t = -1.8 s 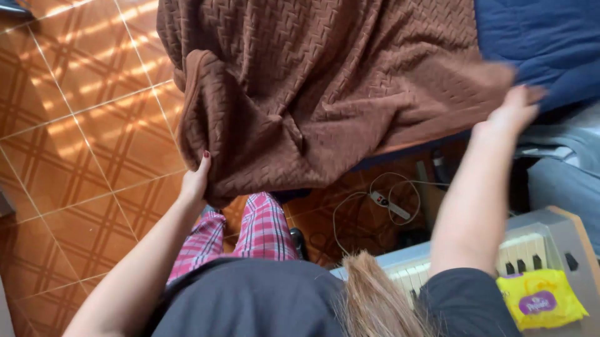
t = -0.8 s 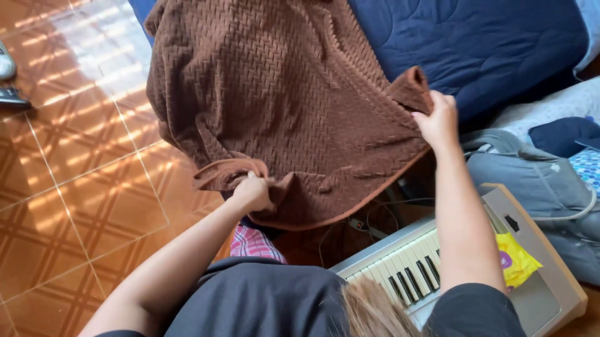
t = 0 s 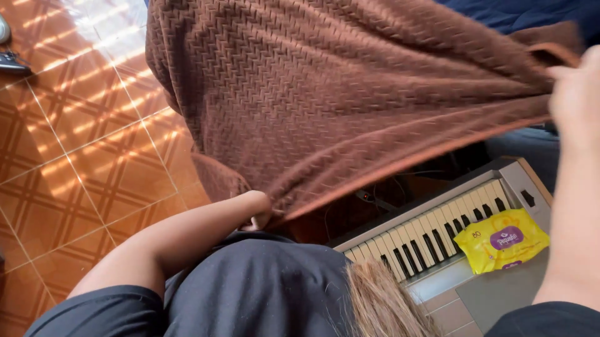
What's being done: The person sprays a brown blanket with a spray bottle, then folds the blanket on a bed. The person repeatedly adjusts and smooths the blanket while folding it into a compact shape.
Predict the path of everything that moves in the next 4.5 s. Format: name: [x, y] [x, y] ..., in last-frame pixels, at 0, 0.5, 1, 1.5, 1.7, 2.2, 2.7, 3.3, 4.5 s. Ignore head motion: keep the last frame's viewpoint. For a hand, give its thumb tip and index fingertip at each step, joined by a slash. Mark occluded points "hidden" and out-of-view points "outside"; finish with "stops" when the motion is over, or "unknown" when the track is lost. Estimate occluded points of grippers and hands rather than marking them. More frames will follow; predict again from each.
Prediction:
brown herringbone blanket: [314, 84] [299, 88] [288, 45] [288, 45] [288, 45] [281, 12] [286, 23] outside outside
left hand: [250, 228]/[255, 219] [293, 216]/[292, 206] [292, 150]/[284, 136] [199, 83]/[198, 70] [160, 40]/[164, 19] outside outside outside outside
right hand: [554, 68]/[547, 64] [457, 103]/[464, 98] [331, 124]/[332, 108] [254, 101]/[259, 87] [203, 44]/[212, 29] outside outside outside outside

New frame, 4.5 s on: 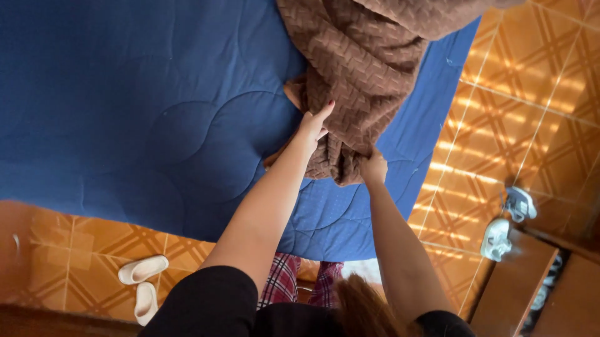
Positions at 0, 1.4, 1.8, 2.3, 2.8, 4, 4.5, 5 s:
brown herringbone blanket: [370, 51] [273, 67] [247, 74] [270, 87] [272, 102] [276, 127] [262, 137] [278, 144]
left hand: [344, 102]/[322, 111] [156, 122]/[167, 127] [138, 113]/[145, 121] [168, 146]/[177, 129] [153, 173]/[165, 150] [79, 196]/[86, 174] [235, 215]/[238, 201] [365, 226]/[360, 196]
right hand: [359, 157]/[369, 146] [283, 178]/[277, 183] [248, 126]/[224, 130] [336, 171]/[336, 160] [344, 176]/[345, 170] [273, 257]/[315, 253] [328, 211]/[328, 215] [334, 257]/[336, 241]

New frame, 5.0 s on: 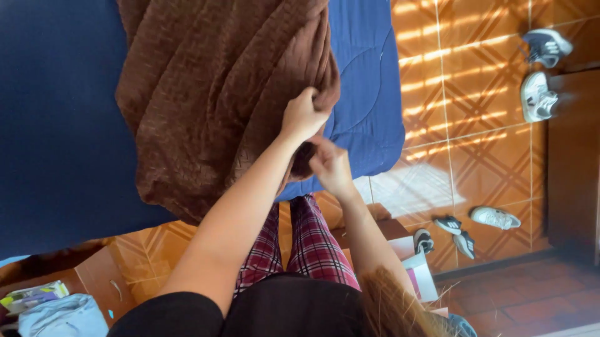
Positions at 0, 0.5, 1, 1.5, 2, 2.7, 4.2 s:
brown herringbone blanket: [225, 89] [215, 77] [239, 119] [241, 103] [251, 110] [323, 122] [275, 125]
left hand: [330, 119]/[317, 97] [277, 169]/[272, 136] [359, 118]/[336, 80] [352, 154]/[358, 128] [390, 165]/[395, 142] [377, 199]/[379, 190] [208, 197]/[179, 202]
right hand: [315, 160]/[307, 142] [323, 104]/[318, 96] [356, 205]/[350, 177] [382, 108]/[380, 103] [405, 154]/[402, 130] [577, 116]/[565, 106] [357, 150]/[351, 157]

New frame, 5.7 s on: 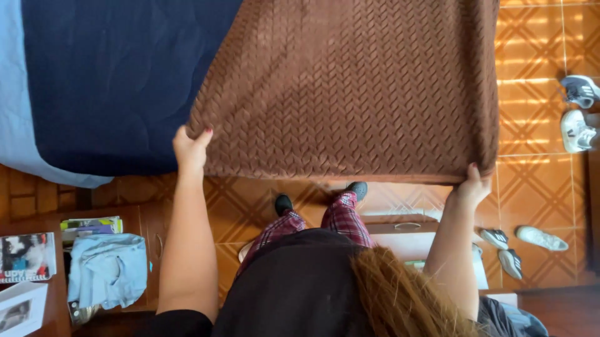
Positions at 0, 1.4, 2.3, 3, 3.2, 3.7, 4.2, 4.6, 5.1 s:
brown herringbone blanket: [352, 80] [357, 120] [355, 98] [349, 105] [381, 110] [371, 125] [370, 102] [370, 102] [353, 99]
left hand: [212, 127]/[200, 126] [259, 178]/[235, 168] [445, 141]/[431, 126] [424, 120]/[427, 121] [454, 143]/[439, 135] [438, 151]/[441, 124] [404, 136]/[391, 116] [317, 133]/[300, 122] [244, 133]/[239, 144]
right hand: [472, 164]/[482, 160] [401, 185]/[414, 191] [452, 137]/[445, 125] [452, 116]/[434, 118] [499, 137]/[497, 139] [505, 171]/[521, 167] [454, 136]/[465, 119] [408, 141]/[418, 120] [397, 147]/[400, 151]

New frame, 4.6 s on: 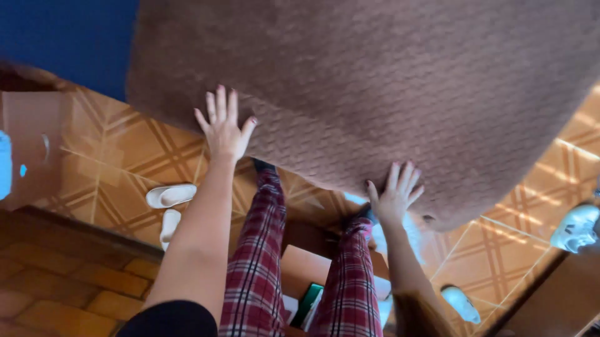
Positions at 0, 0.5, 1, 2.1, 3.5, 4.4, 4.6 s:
brown herringbone blanket: [361, 84] [341, 87] [319, 99] [321, 108] [319, 67] outside outside
left hand: [255, 121]/[234, 93] [151, 68]/[142, 82] [122, 57]/[97, 62] [427, 205]/[451, 168] [432, 224]/[454, 222] [402, 194]/[403, 183] [468, 202]/[462, 181]
right hand: [375, 184]/[402, 165] [360, 181]/[364, 183] [324, 184]/[322, 193] [476, 195]/[468, 197] [418, 218]/[421, 216] [431, 216]/[447, 181] [469, 228]/[470, 202]

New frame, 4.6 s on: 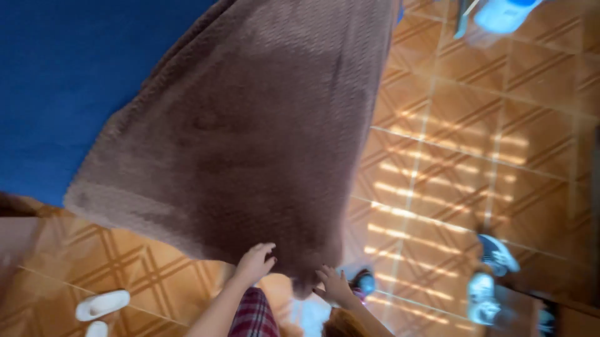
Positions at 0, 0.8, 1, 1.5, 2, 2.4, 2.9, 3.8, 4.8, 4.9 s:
brown herringbone blanket: [253, 126] [253, 126] [253, 126] [253, 126] [253, 126] [332, 66] [359, 67] [307, 42] [280, 45] [267, 43]
left hand: [275, 258]/[276, 245] [358, 187]/[350, 171] [378, 140]/[371, 126] [419, 7]/outside outside [401, 3]/[399, 0] [442, 14]/[427, 13] outside/[345, 2] outside outside
right hand: [313, 290]/[315, 269] [437, 157]/[436, 152] [454, 118]/[456, 121] outside outside outside outside outside outside outside

